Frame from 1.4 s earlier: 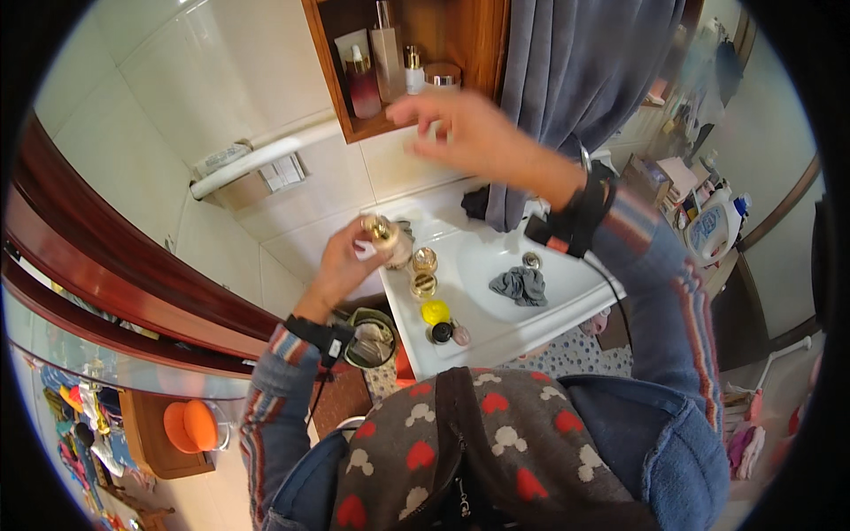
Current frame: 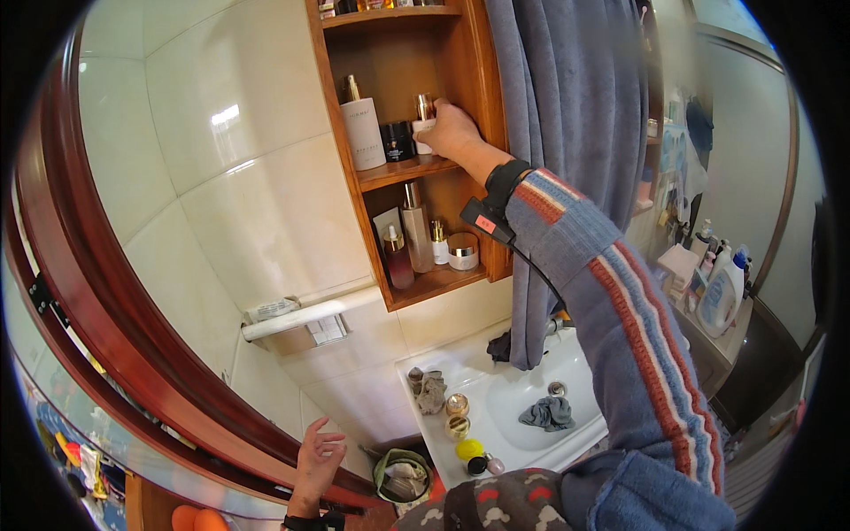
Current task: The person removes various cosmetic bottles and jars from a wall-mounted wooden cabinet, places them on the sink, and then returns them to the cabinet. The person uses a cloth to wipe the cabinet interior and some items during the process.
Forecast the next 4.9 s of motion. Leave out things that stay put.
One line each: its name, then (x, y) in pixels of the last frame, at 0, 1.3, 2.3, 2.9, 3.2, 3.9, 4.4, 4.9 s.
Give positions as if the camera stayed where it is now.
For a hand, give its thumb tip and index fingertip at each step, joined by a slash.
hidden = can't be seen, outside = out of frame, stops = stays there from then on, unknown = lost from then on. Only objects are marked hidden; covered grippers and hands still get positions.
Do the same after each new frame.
white jar with gold lid: (457, 426) (457, 426) (451, 428) (434, 417) (424, 361) (385, 150) (374, 154) (381, 153)
rose-gold jar: (457, 405) (457, 405) (456, 404) (457, 406) (466, 402) (506, 409) (524, 395) (539, 229)
left hand: (344, 447)/(326, 419) (459, 437)/(455, 409) (458, 443)/(444, 423) (447, 430)/(429, 409) (436, 378)/(416, 347) (400, 152)/(367, 136) (382, 156)/(355, 146) (385, 171)/(393, 127)
right hand: (418, 136)/(431, 115) (500, 438)/(497, 426) (454, 420)/(447, 395) (454, 419)/(454, 397) (454, 413)/(463, 393) (488, 426)/(490, 397) (508, 414)/(509, 381) (520, 256)/(523, 208)

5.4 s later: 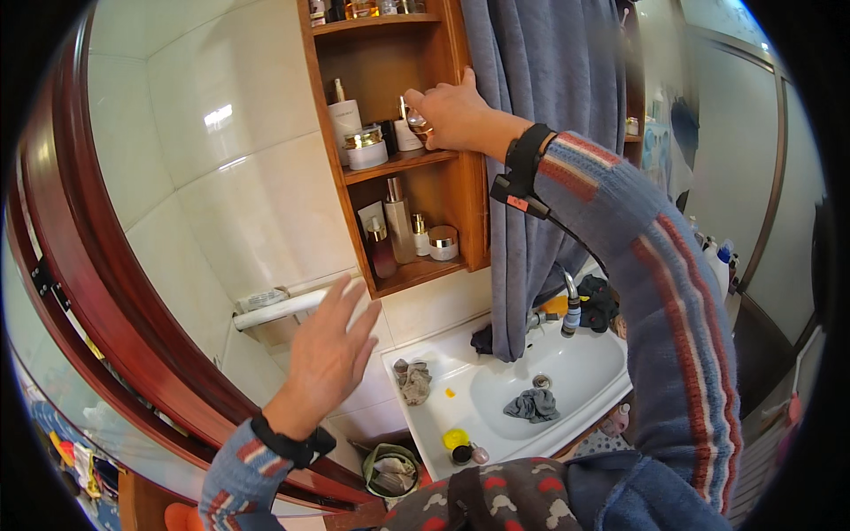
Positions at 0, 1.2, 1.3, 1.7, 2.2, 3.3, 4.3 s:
small pale pink bottle: (478, 453) (478, 453) (478, 453) (478, 453) (478, 453) (436, 208) (394, 139)
left hand: (368, 340)/(375, 303) (362, 400)/(364, 372) (364, 400)/(366, 371) (368, 419)/(368, 396) (436, 451)/(443, 432) (461, 471)/(466, 445) (462, 468)/(464, 445)
right hand: (435, 139)/(418, 103) (429, 138)/(433, 103) (429, 137)/(431, 100) (444, 215)/(431, 194) (487, 446)/(484, 432) (429, 222)/(441, 203) (396, 142)/(394, 125)

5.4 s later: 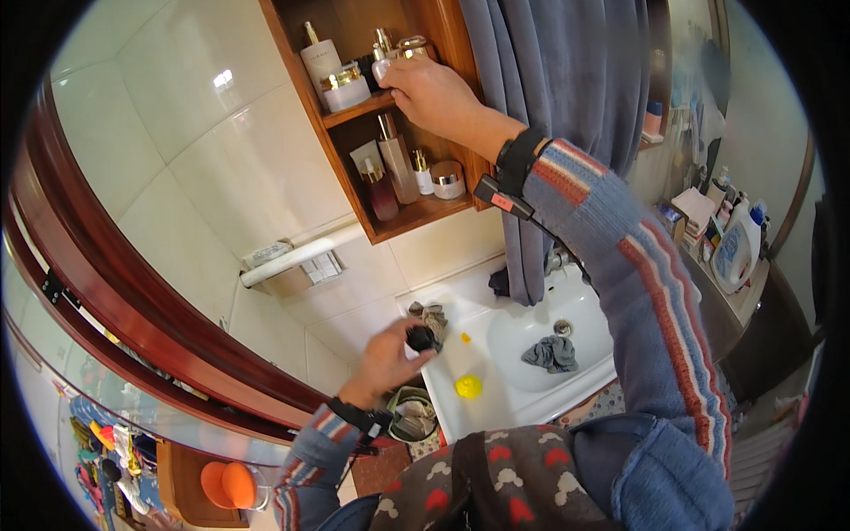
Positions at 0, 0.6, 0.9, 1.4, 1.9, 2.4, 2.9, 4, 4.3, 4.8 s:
black bottle: (421, 339) (411, 187) (409, 190) (407, 186) (414, 195) stops
blue-gray cloth: (550, 353) (550, 353) (550, 353) (550, 353) (550, 353) (538, 353) (494, 323) (476, 328) (471, 311) (455, 332)
small orange piece: (465, 337) (465, 337) (465, 337) (465, 337) (465, 337) (465, 337) (465, 337) hidden hidden (442, 374)
left hand: (432, 354)/(422, 326) (421, 203)/(400, 188) (416, 201)/(398, 184) (415, 194)/(392, 167) (423, 287)/(412, 256) (408, 437)/(402, 430) (429, 429)/(420, 417) (462, 354)/(468, 341) (459, 356)/(461, 348) (442, 381)/(442, 376)
right hand: (396, 90)/(388, 83) (488, 238)/(480, 228) (547, 324)/(541, 316) (564, 366)/(561, 362) (559, 369)/(558, 357) (546, 376)/(539, 347) (499, 325)/(502, 310) (489, 331)/(485, 312) (473, 312)/(473, 293) (475, 341)/(462, 326)

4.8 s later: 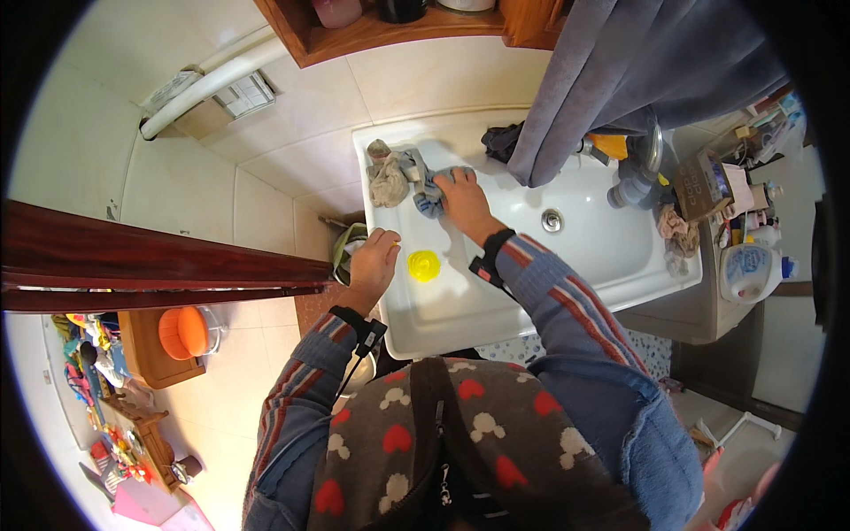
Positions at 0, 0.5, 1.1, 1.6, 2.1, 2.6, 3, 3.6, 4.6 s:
blue-gray cloth: (425, 187) (426, 220) (478, 235) (487, 300) (473, 294) (478, 294) (473, 288) (469, 285) (462, 281)
small orange piece: (397, 243) hidden hidden (411, 229) stops
left hand: (395, 249)/(397, 243) (394, 250)/(395, 246) (414, 233)/(418, 229) (393, 218)/(406, 202) unknown
right hand: (447, 202)/(435, 180) (437, 212)/(424, 194) (484, 244)/(488, 226) (496, 311)/(500, 285) (478, 314)/(487, 276) (496, 300)/(508, 277) (498, 293)/(506, 278) (490, 300)/(500, 282) (488, 300)/(497, 280)

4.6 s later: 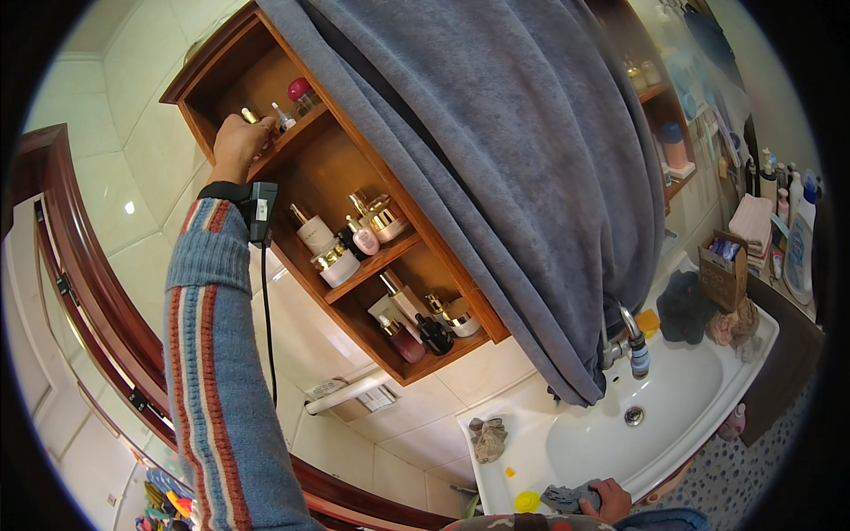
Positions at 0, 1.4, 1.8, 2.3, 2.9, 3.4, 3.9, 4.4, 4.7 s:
blue-gray cloth: (568, 499) (569, 500) (570, 499) (569, 499) (551, 502) stops
amber dropper bottle: (258, 133) (515, 447) stops
small clear dropper bottle: (284, 119) (284, 119) (284, 119) (284, 119) (284, 119) (284, 119) (295, 104) (452, 310) (516, 393)
left hand: (272, 115)/(260, 135) (526, 450)/(509, 438) (529, 450)/(516, 438) (528, 454)/(513, 432) (506, 475)/(487, 462) (513, 479)/(497, 465) (510, 488)/(503, 474) (501, 491)/(498, 476) (499, 492)/(498, 477)
right hand: (585, 502)/(591, 484) (586, 499)/(597, 486) (585, 500)/(597, 488) (589, 497)/(597, 485) (483, 282)/(473, 267) (298, 98)/(311, 85) (309, 103)/(325, 84) (320, 241)/(334, 230) (510, 403)/(515, 395)

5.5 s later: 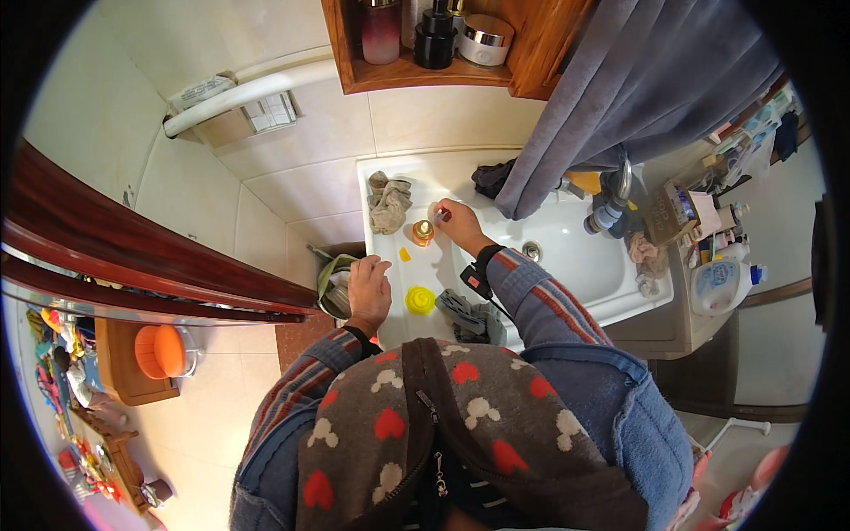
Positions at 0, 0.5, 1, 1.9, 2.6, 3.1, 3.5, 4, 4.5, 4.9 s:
jar with bright pink top: hidden hidden hidden hidden hidden hidden (461, 251) (429, 265) (432, 270) (434, 274)
left hand: (382, 280)/(389, 265) (383, 285)/(386, 269) (388, 268)/(390, 253) (391, 272)/(389, 253) (386, 287)/(389, 273) (383, 285)/(390, 273) (381, 284)/(389, 274) (380, 286)/(389, 275) (383, 283)/(386, 272) (368, 219)/(372, 203)

